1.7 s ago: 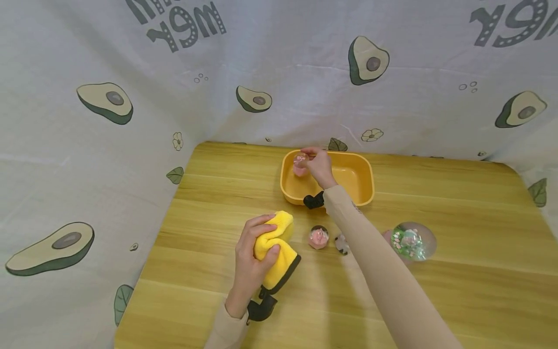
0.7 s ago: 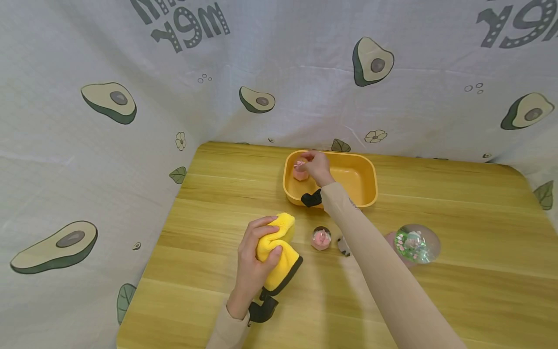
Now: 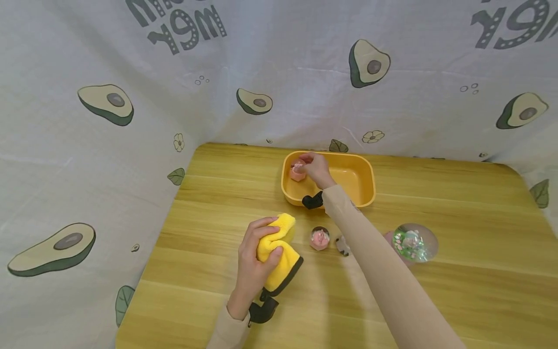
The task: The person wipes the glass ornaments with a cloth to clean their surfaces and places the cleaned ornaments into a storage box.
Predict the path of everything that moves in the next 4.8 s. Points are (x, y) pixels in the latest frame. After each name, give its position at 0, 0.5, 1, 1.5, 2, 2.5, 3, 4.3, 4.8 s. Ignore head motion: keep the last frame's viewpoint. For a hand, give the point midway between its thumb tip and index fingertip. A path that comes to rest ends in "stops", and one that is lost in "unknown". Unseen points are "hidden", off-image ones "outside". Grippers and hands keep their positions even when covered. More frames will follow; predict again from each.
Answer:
right hand: (309, 163) (316, 153) (332, 154) (340, 175) (345, 206) (345, 225) (336, 236) (328, 242) (328, 241)

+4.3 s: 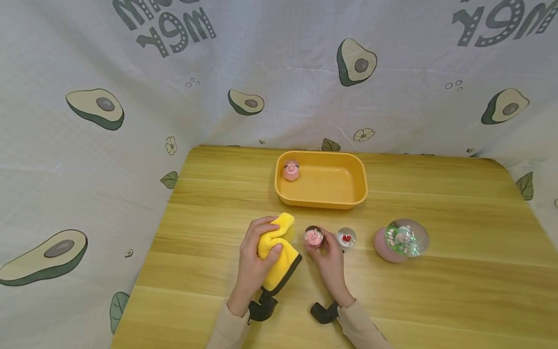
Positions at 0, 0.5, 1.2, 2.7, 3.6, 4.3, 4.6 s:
yellow cloth with dark trim: (279, 252) (279, 250) (284, 247) (299, 252) (296, 249) stops
left hand: (290, 238) (290, 237) (295, 233) (312, 239) stops
right hand: (322, 239) (322, 238) (330, 240) (329, 246) (326, 249) (326, 243) (328, 250)

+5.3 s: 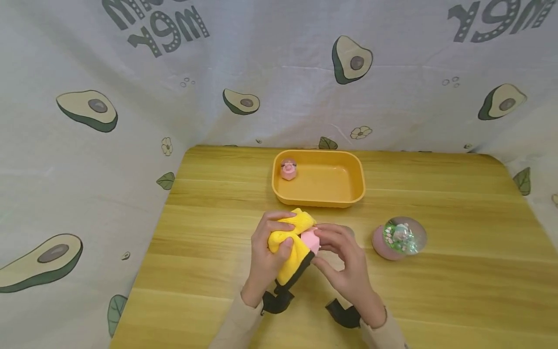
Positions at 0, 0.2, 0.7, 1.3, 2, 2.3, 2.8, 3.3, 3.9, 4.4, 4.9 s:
left hand: (303, 235) (304, 237) (307, 244) (303, 239) (298, 233) (303, 238) (303, 238) (304, 240) (301, 235) (311, 247) (303, 234)

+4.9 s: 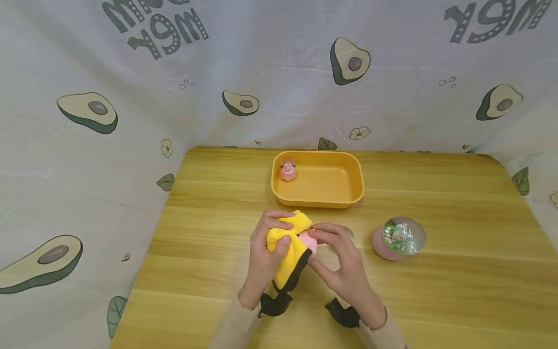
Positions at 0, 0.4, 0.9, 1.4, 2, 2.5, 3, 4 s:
yellow cloth with dark trim: (289, 247) (294, 252) (299, 255) (293, 247) (284, 242) (284, 242) (285, 243) (293, 248)
small pink-based snow globe: (304, 239) (308, 245) (312, 248) (312, 244) (314, 236) (323, 231) (325, 230) (313, 242)
left hand: (302, 234) (306, 242) (311, 248) (304, 237) (292, 232) (292, 232) (293, 232) (303, 231)
right hand: (321, 248) (324, 251) (327, 249) (330, 246) (335, 241) (338, 236) (337, 232) (325, 248)

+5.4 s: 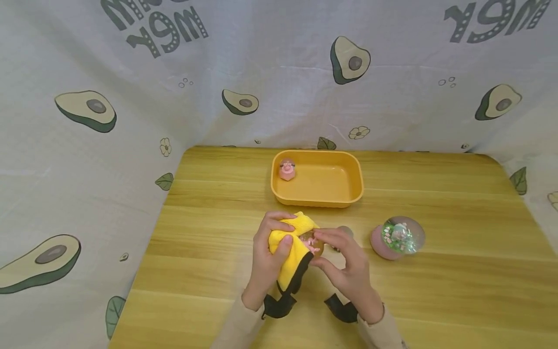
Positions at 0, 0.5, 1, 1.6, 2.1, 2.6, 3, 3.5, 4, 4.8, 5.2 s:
right hand: (323, 251) (324, 247) (320, 252) (327, 243) (324, 248) (329, 245) (325, 240) (325, 249) (329, 241) (326, 250) (330, 249)

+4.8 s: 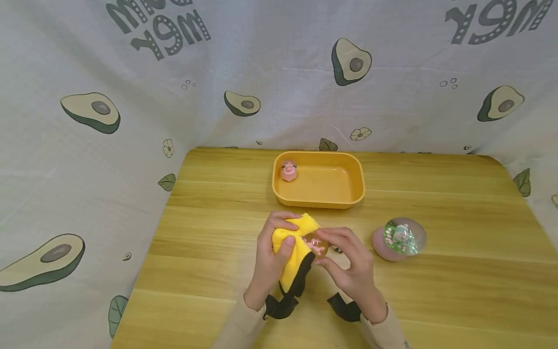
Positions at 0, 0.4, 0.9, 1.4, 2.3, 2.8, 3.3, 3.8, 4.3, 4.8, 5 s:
yellow cloth with dark trim: (294, 250) (297, 251) (299, 251) (299, 247) (293, 246) (291, 247) (284, 247) (281, 249) stops
small pink-based snow globe: (314, 244) (316, 244) (317, 244) (318, 238) (323, 237) (323, 232) (323, 216) (321, 196) (317, 181) (314, 165) (313, 164)
left hand: (306, 235) (310, 238) (312, 241) (312, 240) (304, 234) (300, 234) (295, 233) (291, 236) (289, 237) stops
right hand: (326, 250) (330, 249) (333, 246) (330, 237) (332, 233) (332, 228) (332, 215) (333, 193) (329, 174) (327, 157) (325, 155)

